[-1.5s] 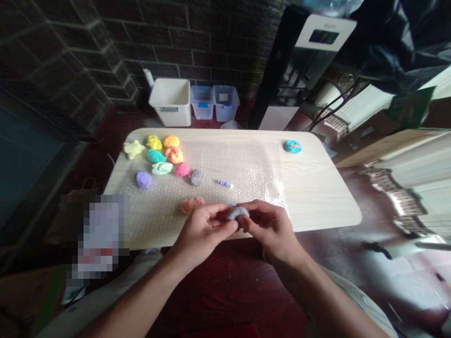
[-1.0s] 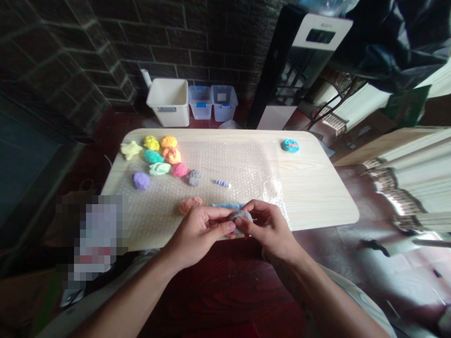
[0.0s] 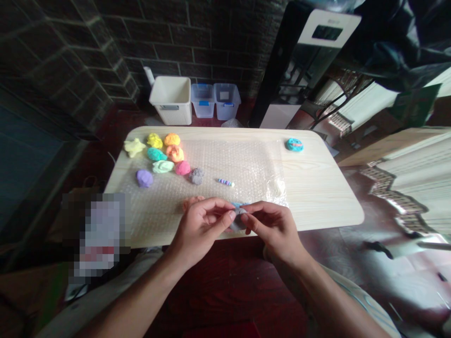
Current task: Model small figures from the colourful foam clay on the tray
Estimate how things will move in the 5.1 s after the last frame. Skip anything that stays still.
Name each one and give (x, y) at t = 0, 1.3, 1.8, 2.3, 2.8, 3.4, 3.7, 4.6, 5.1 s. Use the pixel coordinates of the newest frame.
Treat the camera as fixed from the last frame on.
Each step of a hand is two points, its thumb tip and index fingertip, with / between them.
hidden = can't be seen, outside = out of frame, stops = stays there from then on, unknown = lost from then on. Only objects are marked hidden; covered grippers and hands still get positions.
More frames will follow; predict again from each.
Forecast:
grey clay disc: (240, 219) (239, 224) (240, 225) (240, 215) (270, 205) (287, 200) (277, 205) (246, 204) (242, 195)
light blue clay stick: (235, 206) (235, 206) (235, 206) (235, 206) (235, 206) (248, 208) (265, 209) (231, 207) (221, 203)
left hand: (238, 213)/(238, 213) (239, 218)/(239, 217) (240, 216)/(241, 215) (239, 210)/(237, 201) (239, 203)/(238, 209) (241, 211)/(244, 208) (255, 212)/(262, 206) (233, 207)/(238, 200) (231, 202)/(233, 200)
right hand: (242, 219)/(240, 215) (242, 220)/(239, 222) (242, 219)/(240, 220) (251, 211)/(243, 202) (273, 218)/(264, 194) (293, 204)/(282, 194) (280, 218)/(275, 195) (247, 218)/(244, 194) (246, 204)/(242, 190)

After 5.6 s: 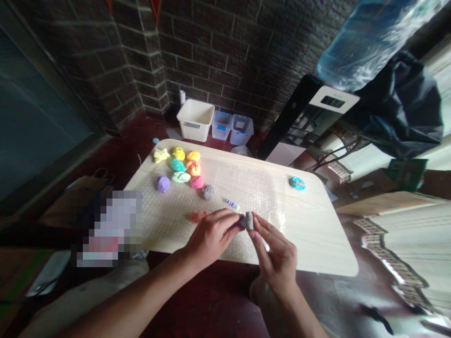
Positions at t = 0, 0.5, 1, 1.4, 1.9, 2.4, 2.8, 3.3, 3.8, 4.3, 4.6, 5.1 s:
light blue clay stick: (239, 223) (239, 224) (239, 225) (228, 241) (230, 248) (230, 252) (238, 257) (236, 257) (238, 259) (237, 260) (240, 262) (236, 265)
left hand: (241, 225)/(245, 225) (240, 225)/(244, 226) (244, 227)/(246, 227) (248, 231)/(242, 240) (249, 230)/(245, 242) (248, 231)/(248, 245) (253, 229)/(255, 245) (256, 226)/(258, 243) (258, 229)/(258, 247) (255, 230)/(254, 255) (255, 231)/(256, 247) (252, 237)/(250, 262)

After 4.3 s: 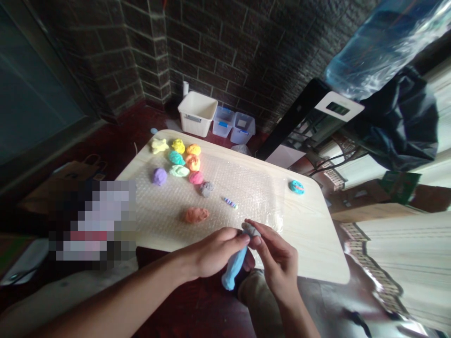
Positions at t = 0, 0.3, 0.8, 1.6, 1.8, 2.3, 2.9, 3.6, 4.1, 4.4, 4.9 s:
grey clay disc: (251, 230) (253, 229) (248, 231) (253, 231) (252, 232) (258, 237) (251, 231) (256, 243) (255, 243) (259, 244) (252, 235)
light blue clay stick: (235, 264) (239, 268) (233, 269) (234, 261) (233, 263) (235, 261) hidden hidden (247, 245) (249, 243) (240, 242)
left hand: (256, 234)/(253, 259) (258, 235)/(256, 252) (251, 241)/(247, 267) (253, 230)/(251, 256) (259, 233)/(252, 254) (258, 242)/(255, 262) (249, 239)/(246, 250) (251, 247)/(248, 261) (248, 248)/(246, 258) (250, 247)/(248, 257) (248, 245)/(245, 253)
right hand: (254, 237)/(251, 225) (259, 236)/(255, 224) (252, 240)/(249, 225) (262, 235)/(259, 221) (262, 239)/(252, 225) (275, 240)/(265, 231) (257, 242)/(254, 227) (261, 251)/(258, 241) (258, 249)/(257, 247) (267, 246)/(261, 229) (257, 250)/(251, 240)

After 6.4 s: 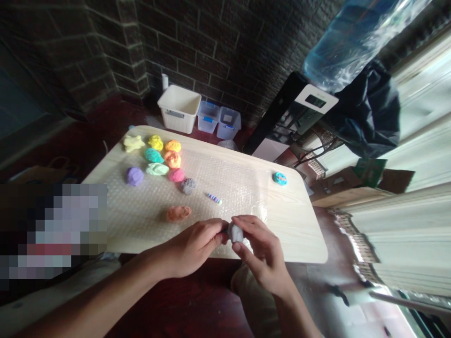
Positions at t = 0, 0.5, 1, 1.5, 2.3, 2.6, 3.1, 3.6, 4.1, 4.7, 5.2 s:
grey clay disc: (235, 233) (236, 240) (238, 238) (237, 237) (235, 232) (235, 231) (234, 233) (237, 230) (240, 244) stops
light blue clay stick: hidden hidden (211, 252) (212, 254) (213, 249) (209, 248) (209, 248) (222, 233) hidden hidden hidden
left hand: (225, 233)/(229, 244) (229, 240)/(225, 253) (234, 238)/(225, 258) (235, 239)/(231, 260) (235, 231)/(229, 252) (229, 229)/(227, 246) (227, 232)/(228, 250) (230, 234)/(227, 245) (239, 250)/(230, 262) (239, 249)/(228, 260) (241, 249)/(229, 267)
right hand: (237, 244)/(233, 222) (235, 254)/(233, 232) (239, 258)/(238, 238) (239, 254)/(238, 245) (234, 246)/(236, 235) (234, 247)/(236, 229) (237, 244)/(236, 229) (239, 241)/(240, 220) (247, 252)/(241, 240) (244, 247)/(238, 244) (238, 254)/(232, 245)

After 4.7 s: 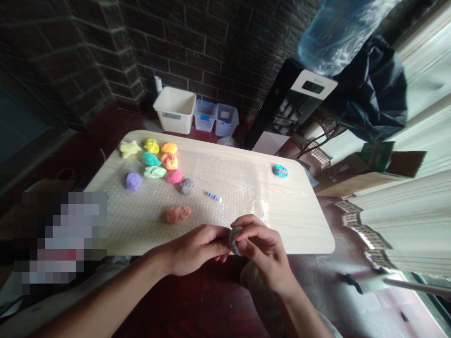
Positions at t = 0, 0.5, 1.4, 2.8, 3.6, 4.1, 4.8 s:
grey clay disc: (235, 240) (236, 242) (239, 234) (235, 234) (234, 232) (229, 231) (183, 182)
light blue clay stick: hidden hidden hidden (220, 237) (218, 234) (218, 233) (192, 209)
left hand: (238, 245)/(228, 257) (239, 245)/(229, 264) (235, 238)/(230, 248) (234, 240)/(229, 250) (228, 236)/(222, 250) (224, 236)/(219, 247) (194, 201)/(193, 195)
right hand: (241, 243)/(235, 241) (236, 251)/(229, 242) (241, 242)/(239, 228) (235, 240)/(228, 231) (238, 243)/(235, 222) (230, 243)/(229, 221) (222, 216)/(214, 208)

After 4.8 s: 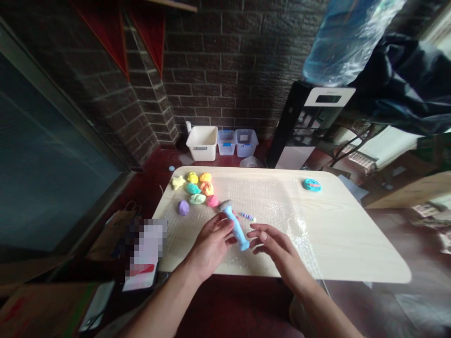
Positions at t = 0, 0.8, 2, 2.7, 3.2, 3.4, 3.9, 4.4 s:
grey clay disc: (225, 206) (240, 202) (235, 220) stops
light blue clay stick: (236, 228) (253, 216) (248, 232) hidden hidden hidden hidden hidden
rough grey clay lump: (224, 209) (224, 209) (221, 205) (246, 231) (250, 230) (251, 231) (258, 231) (257, 234)
left hand: (236, 221)/(234, 216) (215, 229)/(214, 223) (222, 206)/(227, 202) (244, 217)/(248, 231) (246, 223)/(251, 225) (252, 229)/(256, 225) (260, 236)/(257, 220) (260, 235)/(264, 227)
right hand: (261, 234)/(252, 227) (256, 225)/(256, 223) (260, 231)/(259, 227) (247, 238)/(242, 227) (254, 237)/(248, 230) (255, 236)/(257, 226) (261, 239)/(263, 231) (258, 245)/(256, 230)

